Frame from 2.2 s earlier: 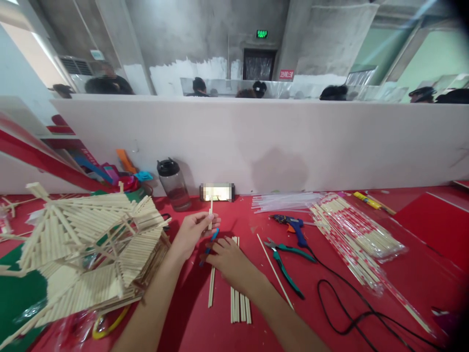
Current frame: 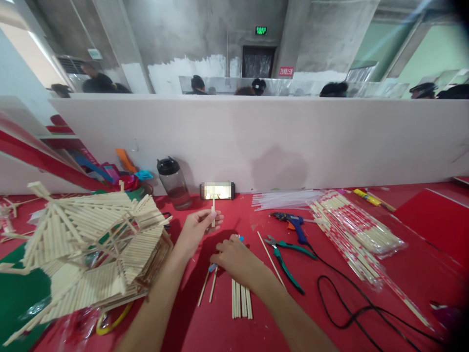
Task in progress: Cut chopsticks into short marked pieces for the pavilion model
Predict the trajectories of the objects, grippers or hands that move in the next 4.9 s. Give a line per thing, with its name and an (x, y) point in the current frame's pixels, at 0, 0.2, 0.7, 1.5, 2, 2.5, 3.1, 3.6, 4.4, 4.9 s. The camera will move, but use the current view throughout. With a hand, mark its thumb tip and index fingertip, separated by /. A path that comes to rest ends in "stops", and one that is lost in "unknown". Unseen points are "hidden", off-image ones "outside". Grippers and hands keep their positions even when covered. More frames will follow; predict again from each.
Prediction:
blue craft knife: (234, 243) (236, 249) (236, 249) (254, 234) hidden hidden (261, 228) (267, 226) (289, 218) (277, 228)
small translucent cap: (213, 268) (212, 271) (211, 268) (254, 213) (249, 215) (252, 229) (254, 231) (254, 231) (254, 231) hidden
medium-length chopstick piece: (213, 212) (214, 214) (215, 213) (222, 215) (225, 217) (226, 217) (228, 218) (240, 220) (265, 231) (260, 226)
left hand: (218, 213)/(219, 214) (218, 214)/(220, 215) (220, 215)/(221, 216) (227, 220)/(228, 223) (229, 223)/(231, 227) (230, 223)/(232, 226) (234, 224)/(235, 228) (244, 227)/(247, 232) (272, 243)/(275, 246) (265, 239)/(267, 240)
right hand: (219, 262)/(217, 264) (219, 265)/(214, 265) (220, 267)/(212, 262) (252, 213)/(247, 220) (248, 213)/(249, 224) (253, 234)/(255, 218) (261, 230)/(256, 212) (264, 206)/(255, 201) (269, 215)/(264, 214) (260, 234)/(257, 225)

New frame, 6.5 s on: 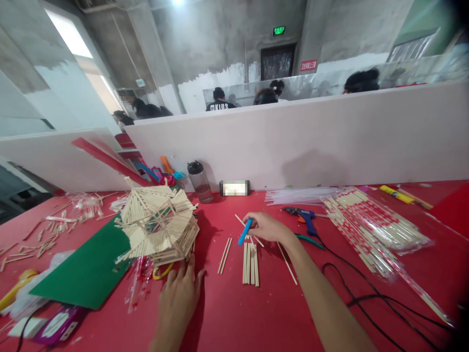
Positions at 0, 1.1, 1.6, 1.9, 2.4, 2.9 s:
medium-length chopstick piece: (249, 230) (252, 228) (253, 228) (252, 228) (254, 228) (259, 233)
left hand: (199, 271)/(192, 255) (207, 256)/(204, 243) (213, 241)/(212, 235) (208, 252)/(217, 239) (203, 240)/(208, 238) (204, 239)/(210, 236)
right hand: (249, 232)/(246, 225) (253, 230)/(249, 224) (253, 230)/(248, 225) (253, 230)/(248, 224) (255, 229)/(249, 223) (260, 234)/(256, 229)

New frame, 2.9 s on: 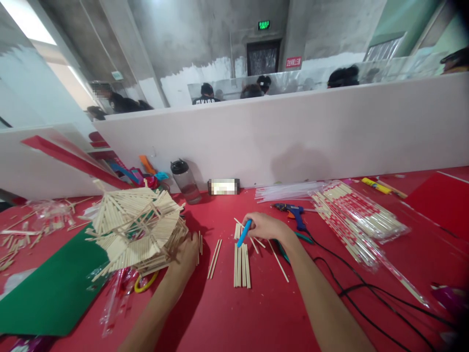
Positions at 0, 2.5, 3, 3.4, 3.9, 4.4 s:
blue craft knife: (244, 233) (247, 274) stops
pair of chopstick pieces: (236, 265) (236, 265) (232, 272) (231, 272) (230, 274) (227, 276)
short chopstick piece: hidden hidden (207, 245) (213, 249) (215, 244) (219, 244)
right hand: (250, 235)/(245, 229) (238, 265)/(237, 248) (235, 267)/(235, 253) (231, 273)/(231, 247) (230, 274)/(233, 252) (225, 271)/(227, 252)

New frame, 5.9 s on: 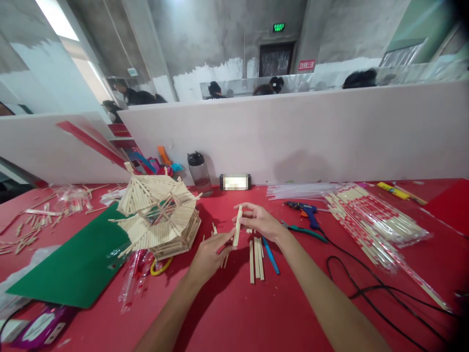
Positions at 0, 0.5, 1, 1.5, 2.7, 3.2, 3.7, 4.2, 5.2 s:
pair of chopstick pieces: (237, 226) (238, 225) (238, 224) (238, 224) (242, 241) (240, 253) stops
short chopstick piece: (236, 230) (236, 229) (237, 228) (237, 228) (215, 221) (229, 229) (240, 222) stops
small bunch of chopstick offcuts: (214, 231) (214, 231) (214, 231) (214, 231) (214, 231) (214, 231) (215, 234) (205, 230) (184, 258)
left hand: (234, 247)/(237, 230) (234, 246)/(237, 232) (232, 245)/(238, 233) (232, 246)/(238, 234) (211, 233)/(212, 226) (224, 239)/(227, 235) (230, 240)/(227, 223) (226, 240)/(220, 223) (229, 250)/(217, 233)
right hand: (240, 220)/(236, 209) (239, 220)/(239, 209) (238, 219)/(239, 209) (239, 219)/(240, 210) (238, 229)/(239, 225) (237, 231)/(228, 225) (244, 219)/(238, 219) stops

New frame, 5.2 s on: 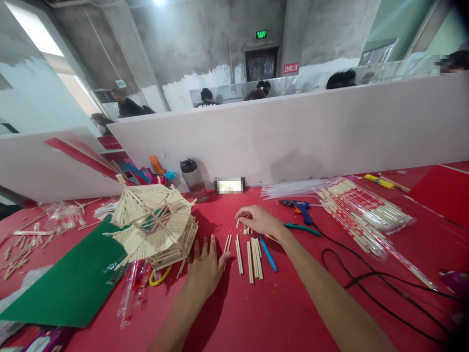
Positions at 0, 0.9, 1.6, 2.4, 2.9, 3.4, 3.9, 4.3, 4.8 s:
short chopstick piece: (238, 223) (248, 212) (249, 200) stops
very short chopstick piece: hidden (245, 227) (245, 227) (245, 227) (245, 226) (244, 223) (244, 211) (244, 210) (255, 199)
left hand: (227, 253)/(214, 237) (217, 252)/(218, 242) (218, 245)/(224, 244) (220, 243)/(224, 244) (219, 243)/(224, 244) (219, 244)/(224, 244) (219, 244)/(224, 244) (236, 224)/(236, 217) (251, 204)/(250, 209)
right hand: (242, 220)/(236, 220) (253, 220)/(250, 216) (255, 200)/(253, 200) (243, 214)/(241, 215) (247, 220)/(244, 222) (248, 221)/(246, 223) (249, 207)/(247, 208) (252, 208)/(249, 204) (262, 192)/(260, 191)

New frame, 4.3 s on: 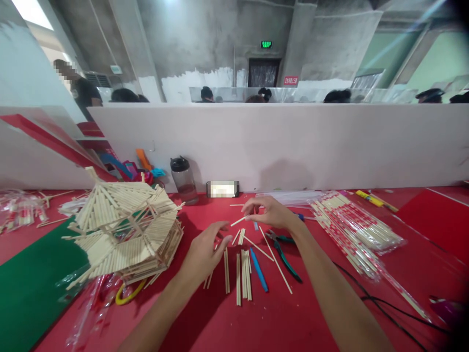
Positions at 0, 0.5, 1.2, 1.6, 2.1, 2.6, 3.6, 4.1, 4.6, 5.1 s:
medium-length chopstick piece: (207, 278) (207, 278) (207, 278) (207, 278) (207, 278) (207, 278) (208, 270) (213, 237) (228, 206) (237, 206)
very short chopstick piece: (238, 221) (251, 209) (236, 216) (241, 216) (243, 208) (243, 207) (243, 214) stops
left hand: (228, 237)/(229, 228) (246, 214)/(244, 219) (241, 222)/(237, 230) (229, 226)/(230, 230) (226, 225)/(227, 228) (227, 225)/(227, 228) (213, 250)/(214, 249) (217, 229)/(212, 231) (223, 204)/(220, 205) (226, 204)/(227, 206)
right hand: (248, 219)/(244, 214) (261, 202)/(257, 201) (237, 216)/(234, 218) (243, 219)/(239, 218) (248, 209)/(246, 209) (250, 207)/(248, 207) (249, 211)/(248, 213) (252, 204)/(249, 204) (240, 213)/(240, 211) (251, 206)/(250, 207)

